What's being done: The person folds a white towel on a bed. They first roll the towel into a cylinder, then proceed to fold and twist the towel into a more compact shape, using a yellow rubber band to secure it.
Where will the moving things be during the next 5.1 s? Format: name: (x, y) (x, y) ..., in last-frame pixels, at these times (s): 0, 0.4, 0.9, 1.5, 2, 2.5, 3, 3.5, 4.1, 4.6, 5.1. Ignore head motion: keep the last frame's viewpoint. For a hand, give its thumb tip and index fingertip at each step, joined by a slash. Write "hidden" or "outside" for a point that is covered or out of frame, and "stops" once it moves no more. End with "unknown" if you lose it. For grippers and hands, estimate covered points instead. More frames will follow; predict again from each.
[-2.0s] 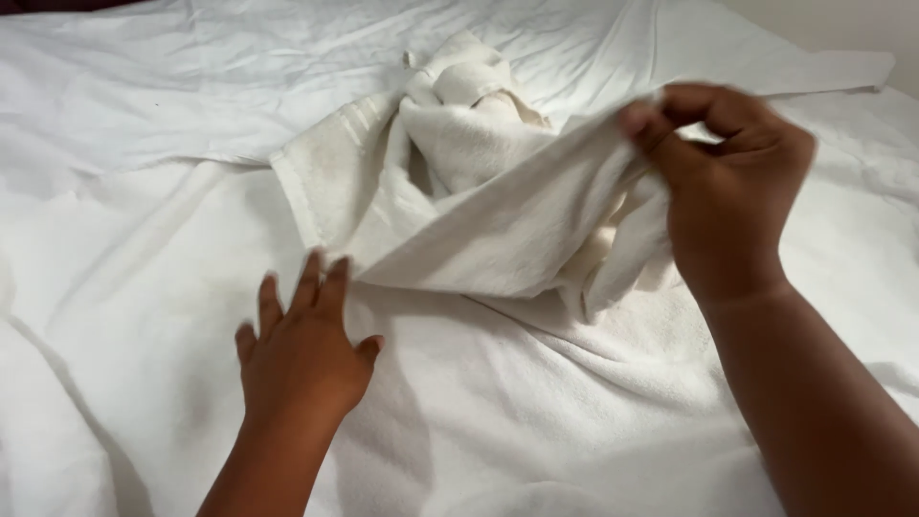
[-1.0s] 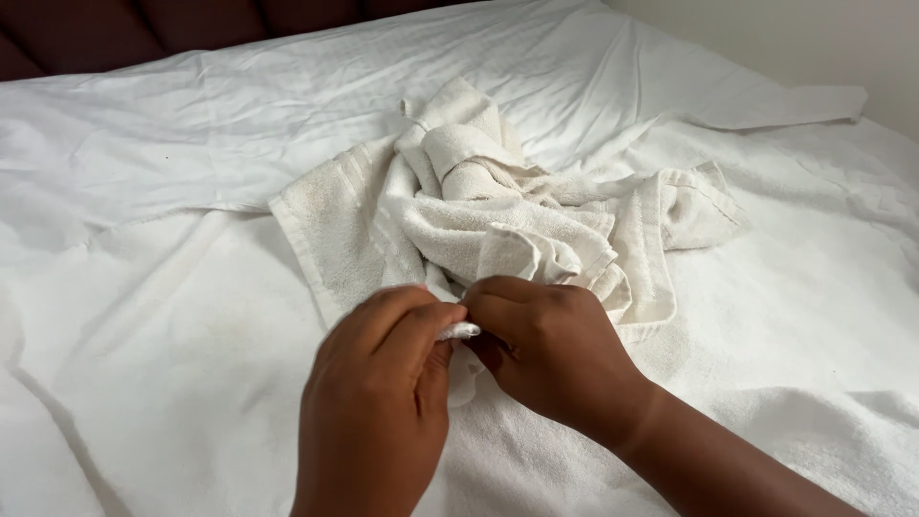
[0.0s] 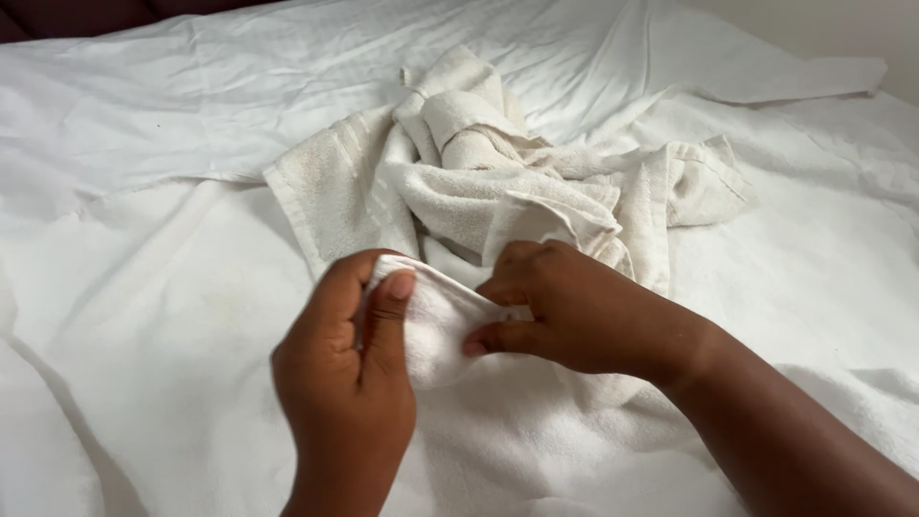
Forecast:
white towel with yellow tie: (495, 223) (491, 244) (480, 244) (484, 226) (488, 221) (496, 252) (491, 234) (498, 236) (493, 260) (496, 253) (489, 239)
left hand: (409, 275)/(407, 271) (283, 242)/(299, 260) (351, 271)/(329, 277) (458, 320)/(433, 313) (421, 329)/(447, 306) (309, 295)/(330, 295) (377, 276)/(389, 261) (470, 333)/(464, 301) (376, 275)/(366, 273) (336, 272)/(293, 213) (457, 318)/(465, 291)
right hand: (470, 353)/(478, 323) (523, 277)/(514, 256) (504, 263)/(501, 224) (465, 330)/(499, 330) (450, 342)/(464, 325) (531, 260)/(522, 238) (499, 279)/(495, 256) (473, 342)/(467, 317) (524, 264)/(519, 246) (523, 268)/(522, 249) (483, 323)/(484, 298)

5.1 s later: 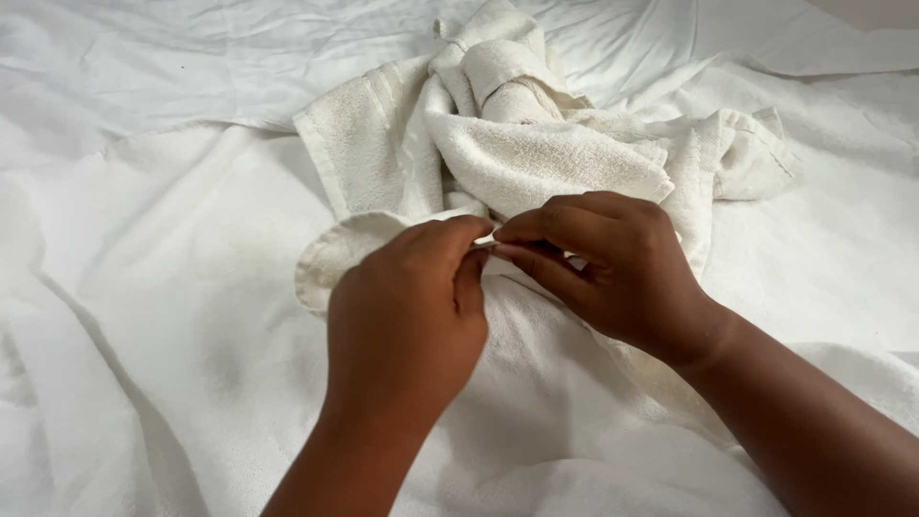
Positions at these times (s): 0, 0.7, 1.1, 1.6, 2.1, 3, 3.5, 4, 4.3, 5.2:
white towel with yellow tie: (517, 172) (516, 192) (510, 164) (511, 169) (510, 190) (513, 165) (508, 174) (503, 196) (501, 190) (515, 195)
left hand: (478, 254)/(488, 227) (320, 203)/(319, 201) (463, 271)/(481, 191) (466, 252)/(484, 219) (376, 197)/(379, 167) (513, 281)/(498, 202) (376, 194)/(376, 169) (346, 205)/(338, 192) (409, 230)/(360, 160) (437, 289)/(434, 263)
right hand: (505, 261)/(507, 235) (536, 211)/(536, 192) (508, 244)/(505, 229) (511, 233)/(513, 216) (579, 161)/(576, 143) (506, 250)/(495, 227) (545, 185)/(542, 160) (564, 184)/(569, 169) (513, 230)/(510, 217) (493, 286)/(484, 259)

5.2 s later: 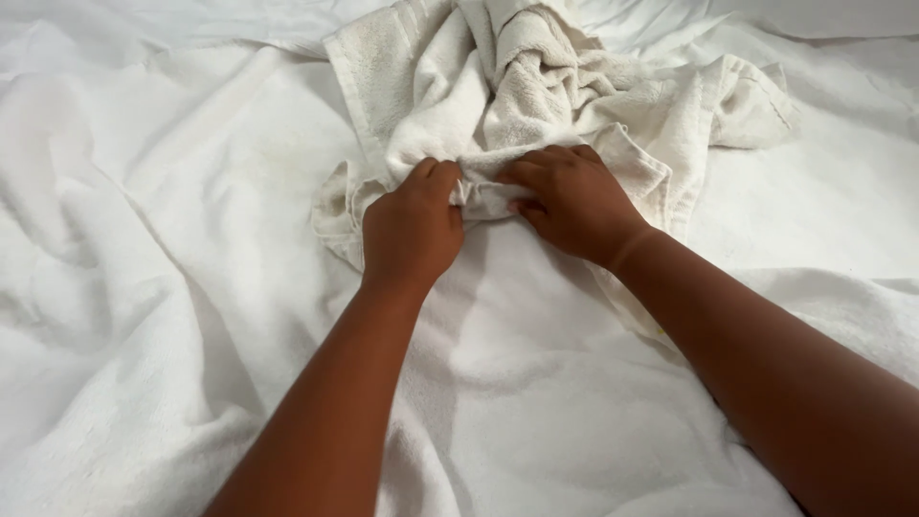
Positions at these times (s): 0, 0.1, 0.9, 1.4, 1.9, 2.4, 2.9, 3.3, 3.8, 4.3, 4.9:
white towel with yellow tie: (538, 122) (535, 124) (540, 122) (531, 116) (530, 114) (541, 116) (533, 109) (529, 109) (528, 88) (527, 93) (532, 77)
left hand: (459, 208)/(459, 184) (451, 203)/(450, 178) (463, 201)/(466, 171) (404, 150)/(405, 135) (422, 178)/(449, 122) (495, 132)/(493, 132) (404, 93)/(400, 69) (474, 82)/outside (541, 160)/(549, 137) (525, 122)/(519, 115) (541, 136)/(561, 99)
right hand: (511, 207)/(505, 183) (521, 191)/(524, 179) (521, 213)/(509, 199) (670, 126)/(658, 130) (586, 159)/(577, 147) (566, 156)/(574, 131) (648, 113)/(646, 100) (656, 87)/(663, 69) (559, 138)/(568, 88) (629, 87)/(645, 57) (571, 169)/(565, 144)

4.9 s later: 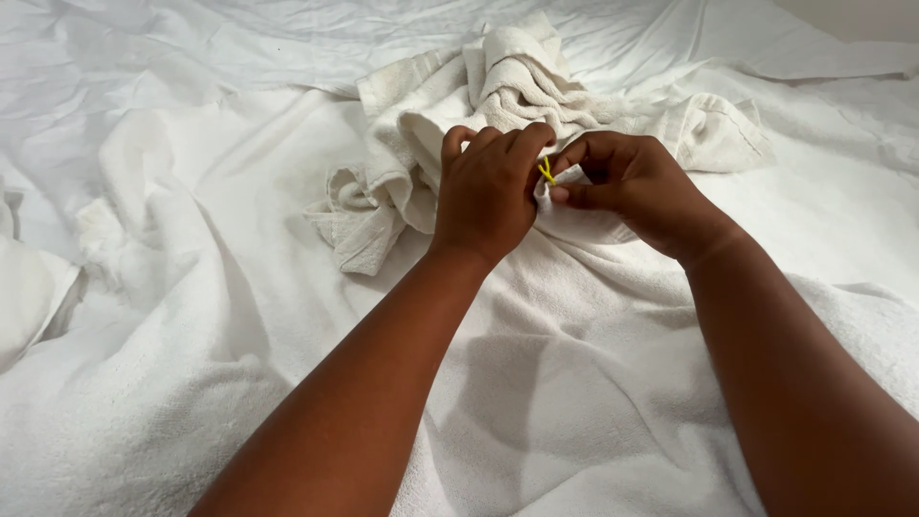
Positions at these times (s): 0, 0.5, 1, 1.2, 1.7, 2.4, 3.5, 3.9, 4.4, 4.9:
white towel with yellow tie: (524, 122) (530, 137) (513, 121) (520, 140) (514, 141) (512, 145) (522, 138) (522, 148) (526, 152) (530, 151)
left hand: (534, 170)/(549, 140) (475, 165)/(469, 146) (527, 174)/(537, 142) (496, 181)/(513, 166) (409, 135)/(409, 125) (510, 177)/(510, 154) (471, 182)/(477, 166) (426, 161)/(433, 159) (528, 185)/(514, 169) (458, 184)/(455, 162)
right hand: (558, 197)/(553, 176) (677, 99)/(695, 84) (545, 200)/(529, 142) (563, 188)/(560, 171) (638, 111)/(660, 101) (598, 142)/(612, 118) (580, 181)/(578, 154) (687, 131)/(665, 109) (557, 210)/(531, 195) (681, 145)/(650, 100)

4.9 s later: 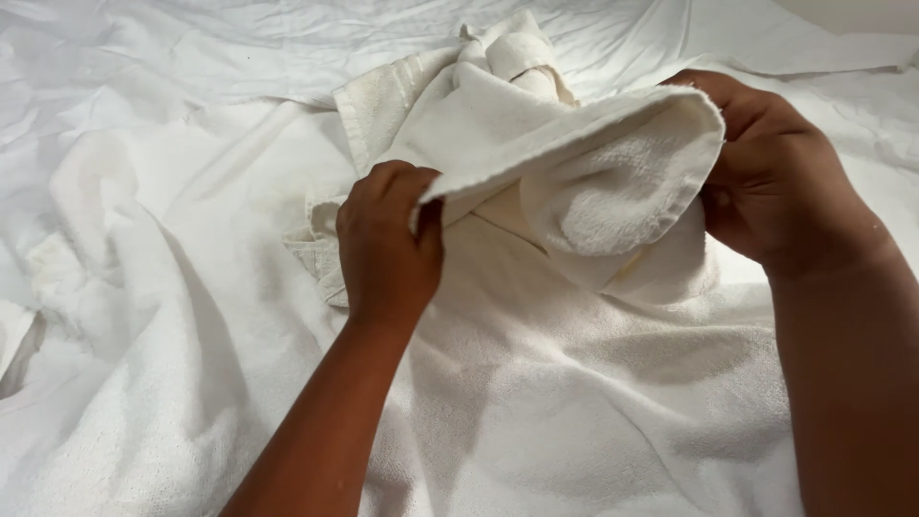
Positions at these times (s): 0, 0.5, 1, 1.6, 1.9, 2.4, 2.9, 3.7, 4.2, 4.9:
white towel with yellow tie: (517, 165) (514, 168) (517, 164) (524, 163) (524, 169) (523, 168) (526, 170) (526, 162) (531, 157) (531, 143)
left hand: (439, 202)/(435, 179) (491, 199)/(475, 194) (474, 203)/(456, 182) (410, 180)/(421, 174) (479, 196)/(467, 200) (475, 221)/(480, 187) (506, 234)/(511, 201) (365, 158)/(372, 168) (495, 187)/(499, 194) (360, 226)/(369, 211)
right hand: (679, 154)/(645, 107) (551, 231)/(535, 161) (572, 205)/(552, 160) (585, 179)/(579, 131) (515, 249)/(506, 151) (577, 180)/(569, 132) (523, 266)/(508, 180) (637, 156)/(621, 117) (526, 266)/(502, 169) (583, 139)/(552, 118)

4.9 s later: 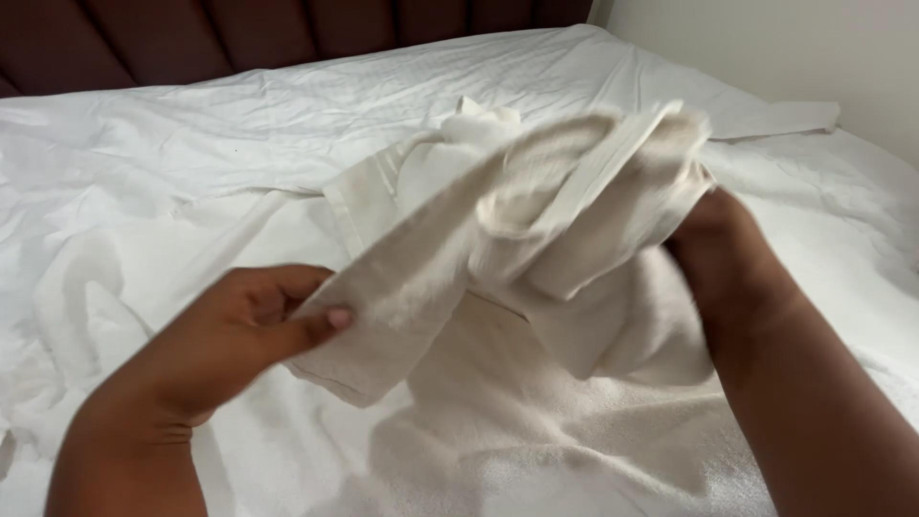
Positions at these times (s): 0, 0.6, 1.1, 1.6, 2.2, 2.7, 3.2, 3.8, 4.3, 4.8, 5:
white towel with yellow tie: (510, 237) (472, 266) (466, 169) (487, 192) (484, 154) (492, 210) (468, 198) (459, 206) (453, 212) (461, 236) (438, 252)
left hand: (355, 325)/(363, 305) (312, 274)/(313, 268) (363, 265)/(339, 239) (420, 296)/(382, 267) (335, 96)/(320, 94) (440, 266)/(394, 239) (385, 115)/(340, 105) (473, 259)/(416, 232) (561, 354)/(511, 266) (443, 322)/(442, 267) (377, 233)/(386, 212)
right hand: (555, 234)/(527, 212) (471, 154)/(453, 171) outside/(473, 11) (540, 155)/(565, 144) (630, 80)/(616, 102) (591, 173)/(582, 182) (520, 240)/(527, 213) (558, 164)/(500, 198) (544, 204)/(497, 221) (535, 211)/(503, 225) (527, 213)/(511, 224)

